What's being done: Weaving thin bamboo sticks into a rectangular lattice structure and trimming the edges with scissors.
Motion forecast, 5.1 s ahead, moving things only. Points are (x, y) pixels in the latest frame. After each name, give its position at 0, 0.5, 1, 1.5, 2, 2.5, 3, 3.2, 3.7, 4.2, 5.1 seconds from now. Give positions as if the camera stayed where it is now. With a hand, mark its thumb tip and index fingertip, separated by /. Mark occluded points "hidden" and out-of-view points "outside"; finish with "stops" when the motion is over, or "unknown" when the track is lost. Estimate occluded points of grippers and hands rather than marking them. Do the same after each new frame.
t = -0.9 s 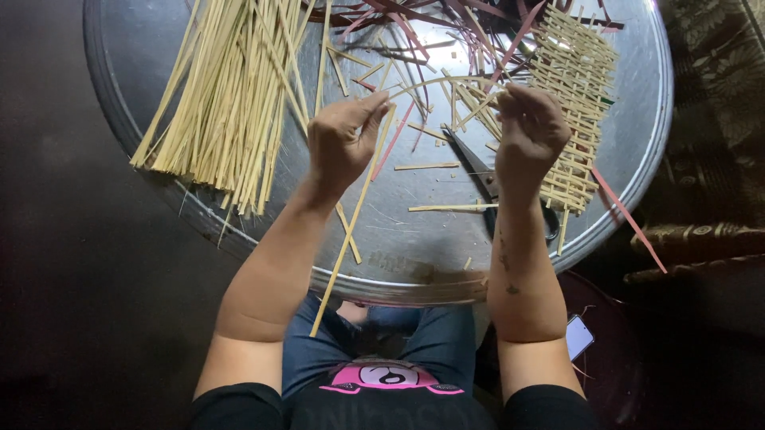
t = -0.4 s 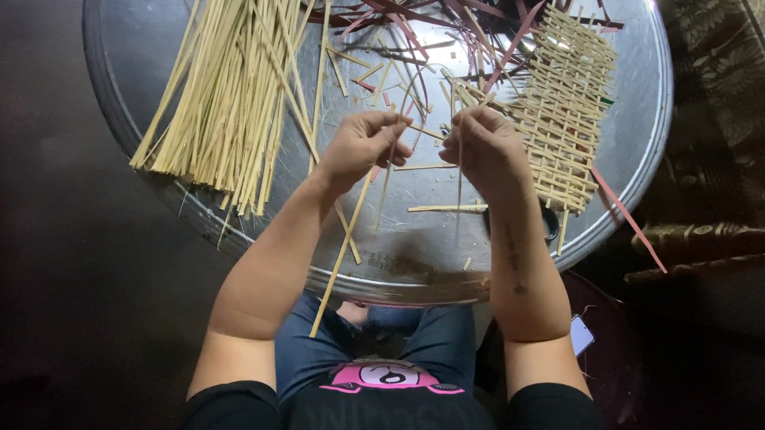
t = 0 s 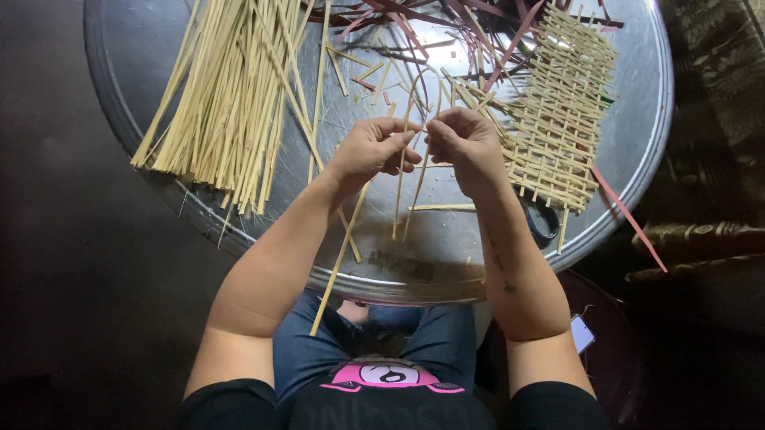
thin bamboo strip: (412, 102) (412, 121) (414, 150) (422, 172) (429, 176) (427, 177) (425, 177) (426, 177) (414, 175) (350, 84) (349, 90)
large black-handled scissors: (538, 220) (538, 220) (538, 220) (538, 220) (538, 220) (538, 220) (538, 220) (538, 220) (538, 220) (486, 185) (493, 192)
left hand: (413, 133)/(421, 128) (418, 155)/(424, 131) (427, 163)/(429, 134) (428, 183)/(441, 161) (430, 191)/(447, 171) (429, 190)/(442, 186) (429, 186)/(442, 182) (431, 187)/(444, 181) (426, 169)/(437, 163) (358, 85)/(359, 75) (365, 87)/(364, 91)
right hand: (427, 121)/(428, 125) (422, 121)/(428, 125) (417, 127)/(420, 129) (454, 120)/(451, 83) (452, 120)/(442, 109) (447, 121)/(436, 112) (464, 107)/(442, 112) (464, 104)/(448, 110) (478, 92)/(460, 97) (494, 188)/(504, 181) (521, 239)/(529, 209)

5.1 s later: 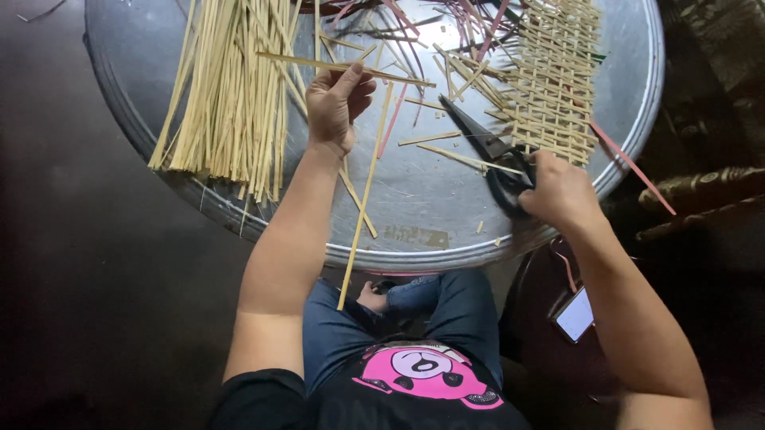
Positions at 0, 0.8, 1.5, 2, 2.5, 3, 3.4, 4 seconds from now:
thin bamboo strip: (345, 69) (330, 59) (362, 74) (363, 73) (362, 73) (375, 75) (379, 76) (393, 71)
large black-handled scissors: (494, 148) (418, 127) (416, 124) (419, 122) (419, 121) (410, 124) (403, 124) (422, 124)
left hand: (360, 64)/(360, 69) (326, 55)/(330, 55) (364, 69)/(358, 72) (365, 70)/(361, 74) (363, 69)/(361, 70) (372, 73)/(370, 78) (373, 76)/(370, 80) (366, 71)/(378, 65)
right hand: (527, 196)/(531, 168) (424, 177)/(415, 168) (419, 177)/(414, 158) (425, 177)/(414, 157) (424, 169)/(414, 153) (418, 179)/(405, 157) (409, 184)/(402, 159) (415, 170)/(417, 165)

